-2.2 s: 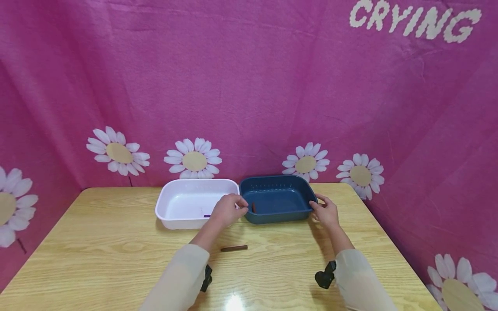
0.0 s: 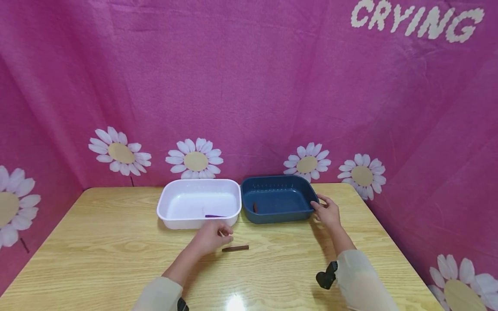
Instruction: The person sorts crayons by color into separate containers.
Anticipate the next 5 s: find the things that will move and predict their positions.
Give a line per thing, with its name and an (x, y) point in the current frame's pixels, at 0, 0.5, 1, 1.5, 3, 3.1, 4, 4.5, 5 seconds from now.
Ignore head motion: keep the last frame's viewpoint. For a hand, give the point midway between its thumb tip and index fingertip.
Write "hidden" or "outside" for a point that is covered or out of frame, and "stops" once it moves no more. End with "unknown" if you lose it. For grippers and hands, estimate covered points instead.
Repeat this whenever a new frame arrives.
brown crayon: (236, 248) (236, 248) (236, 248) (237, 242) (257, 214) (258, 212) (263, 207) (264, 212) (264, 212)
left hand: (236, 233) (234, 244) (234, 247) (236, 241) (255, 215) (256, 213) (261, 207) (264, 206) unknown

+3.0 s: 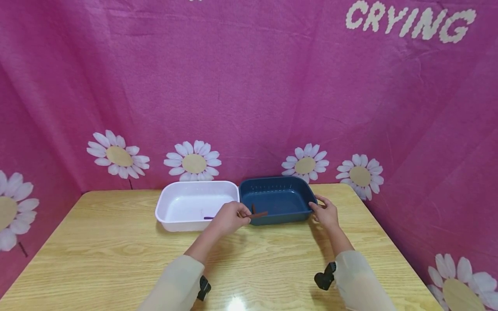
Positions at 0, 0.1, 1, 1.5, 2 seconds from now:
left hand: (253, 216) (254, 214) (259, 208) (262, 208) unknown

